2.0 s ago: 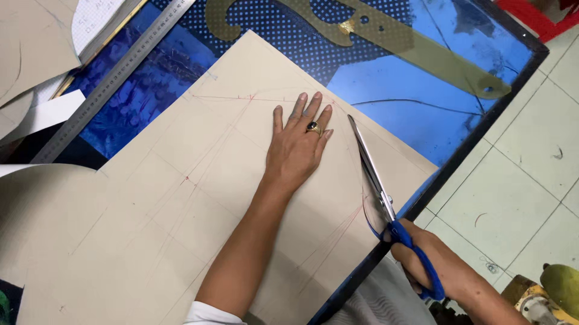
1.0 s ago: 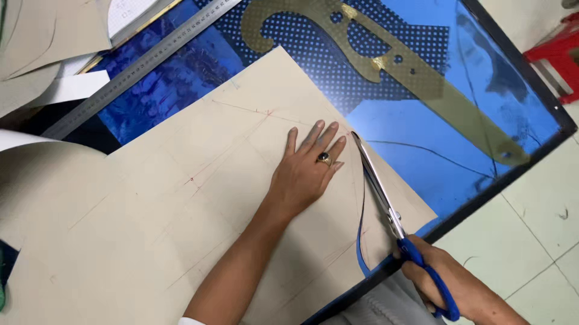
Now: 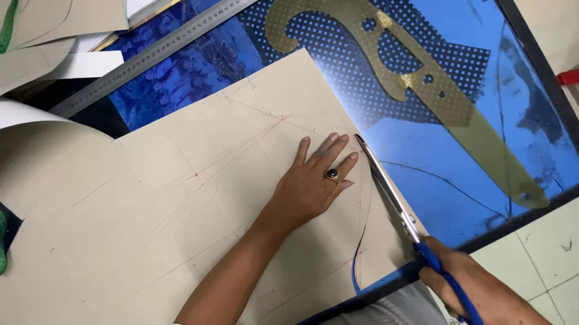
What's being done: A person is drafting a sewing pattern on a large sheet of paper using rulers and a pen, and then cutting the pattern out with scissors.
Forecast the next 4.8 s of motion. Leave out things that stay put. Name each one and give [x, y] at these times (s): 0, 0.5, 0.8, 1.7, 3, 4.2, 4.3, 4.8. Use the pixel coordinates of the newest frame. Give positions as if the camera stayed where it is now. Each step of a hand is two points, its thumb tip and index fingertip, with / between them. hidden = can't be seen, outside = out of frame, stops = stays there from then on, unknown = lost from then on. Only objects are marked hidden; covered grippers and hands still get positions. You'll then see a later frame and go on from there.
blue-handled scissors: [409, 226] [420, 219] [424, 211] [436, 192] [426, 162] [419, 130] [424, 127] [410, 120]
left hand: [350, 181]/[355, 157] [350, 180]/[355, 157] [350, 180]/[355, 155] [347, 184]/[351, 158] [323, 158]/[270, 134] stops
right hand: [419, 267]/[415, 266] [430, 256]/[434, 261] [438, 248]/[442, 248] [466, 229]/[462, 215] [455, 186]/[448, 186] [470, 142]/[438, 136] [470, 149]/[447, 131] [449, 127]/[436, 129]

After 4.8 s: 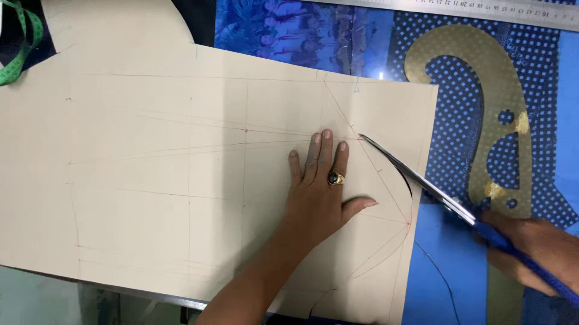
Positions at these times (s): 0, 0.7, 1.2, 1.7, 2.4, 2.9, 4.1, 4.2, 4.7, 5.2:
blue-handled scissors: [462, 212] [439, 200] [423, 197] [419, 202] [405, 197] [390, 196] [354, 206] [355, 206] [406, 212] [412, 138]
large beige pattern paper sheet: [201, 170] [201, 170] [201, 170] [201, 170] [192, 175] [187, 175] [192, 175] [192, 176] [175, 196] [218, 190]
left hand: [376, 201]/[343, 144] [379, 212]/[342, 144] [381, 213]/[343, 144] [402, 271]/[375, 207] [363, 266]/[366, 219] [356, 271]/[359, 220] [325, 264]/[331, 251] [325, 263]/[332, 255] [359, 271]/[360, 227] [356, 266]/[352, 253]
right hand: [493, 246]/[479, 237] [461, 235]/[448, 215] [451, 232]/[429, 228] [432, 238]/[421, 238] [417, 235]/[409, 234] [397, 234]/[399, 236] [338, 209]/[329, 215] [343, 210]/[334, 216] [384, 201]/[374, 183] [423, 179]/[427, 179]

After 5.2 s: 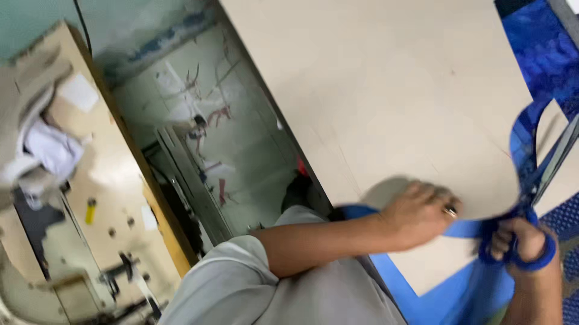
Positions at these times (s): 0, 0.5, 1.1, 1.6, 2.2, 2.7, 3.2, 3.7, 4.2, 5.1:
blue-handled scissors: [532, 194] [553, 174] [522, 215] [455, 226] [448, 198] [445, 181] [446, 174] [441, 156] [434, 136] [422, 92]
large beige pattern paper sheet: [389, 86] [382, 103] [319, 89] [310, 75] [309, 76] [311, 70] [312, 62] [310, 49] [307, 46] [304, 37]
left hand: [443, 214]/[452, 204] [384, 206]/[399, 195] [311, 205]/[319, 196] [320, 209]/[335, 196] [315, 208]/[335, 197] [314, 209]/[336, 198] [312, 205]/[336, 193] [307, 202]/[328, 192] [303, 214]/[319, 200] [292, 189]/[310, 196]
right hand: [500, 227]/[506, 228] [533, 199]/[525, 190] [502, 246]/[503, 270] [448, 254]/[454, 263] [447, 226]/[432, 223] [444, 213]/[433, 210] [445, 203]/[438, 204] [443, 185]/[443, 187] [437, 164]/[429, 165] [425, 124]/[403, 126]

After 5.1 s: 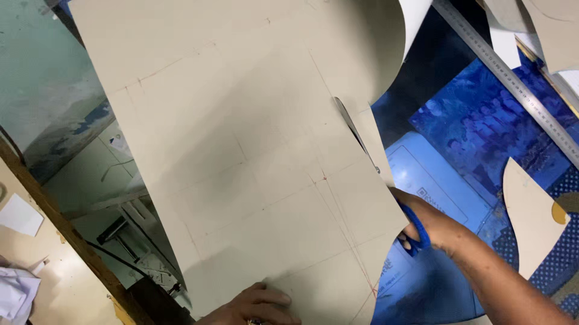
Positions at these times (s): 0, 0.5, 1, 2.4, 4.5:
blue-handled scissors: [379, 173] [371, 154] [364, 134] [350, 101] hidden
large beige pattern paper sheet: [244, 153] [248, 151] [255, 153] [263, 127] [301, 126]
left hand: outside outside [270, 323]/[287, 324] [280, 50]/[274, 26] [339, 162]/[339, 114]
right hand: [390, 212]/[368, 209] [376, 198]/[361, 192] [367, 178]/[355, 172] [347, 127]/[346, 136] unknown

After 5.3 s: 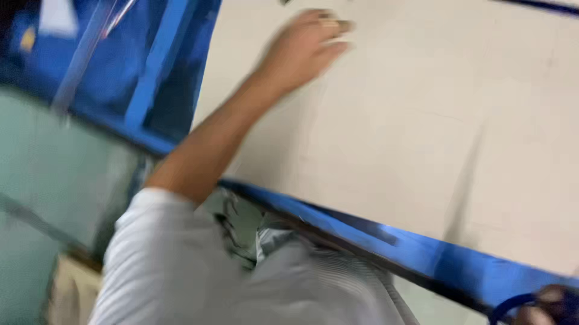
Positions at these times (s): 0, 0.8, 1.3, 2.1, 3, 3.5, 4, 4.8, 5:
blue-handled scissors: [520, 307] [351, 297] [271, 292] [265, 271] [250, 270] [251, 271] [251, 270] [253, 266] [261, 270]
large beige pattern paper sheet: [407, 117] [324, 84] [318, 84] [290, 96] [285, 77] stops
left hand: [349, 46]/[354, 27] [270, 177]/[288, 139] [280, 163]/[292, 138] [240, 181]/[261, 178] [236, 188]/[275, 181] [237, 181]/[273, 181] [235, 183]/[274, 182] [236, 184]/[275, 178] [233, 187]/[275, 175]

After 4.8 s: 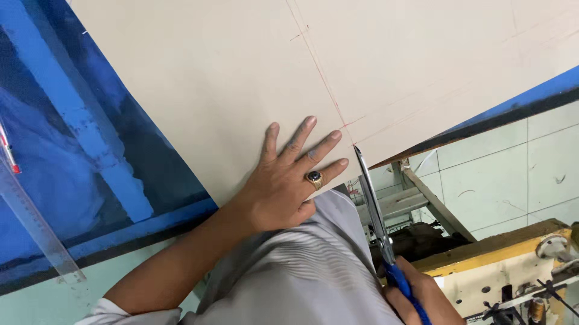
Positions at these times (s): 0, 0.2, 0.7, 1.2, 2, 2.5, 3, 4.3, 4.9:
blue-handled scissors: [386, 246] [393, 241] [394, 228] [394, 225] [390, 205] [389, 200] [378, 179] [353, 125] [339, 105]
left hand: [312, 200]/[348, 164] [311, 205]/[346, 161] [312, 204]/[345, 163] [310, 200]/[346, 163] [292, 109]/outside [294, 110]/outside [294, 111]/[275, 1] [292, 95]/outside [287, 87]/outside
right hand: [389, 283]/[389, 289] [403, 286]/[398, 251] [402, 266]/[403, 272] [401, 264]/[398, 268] [395, 247]/[402, 253] [394, 244]/[398, 247] [383, 223]/[383, 226] [362, 175]/[359, 178] [352, 163]/[358, 169]

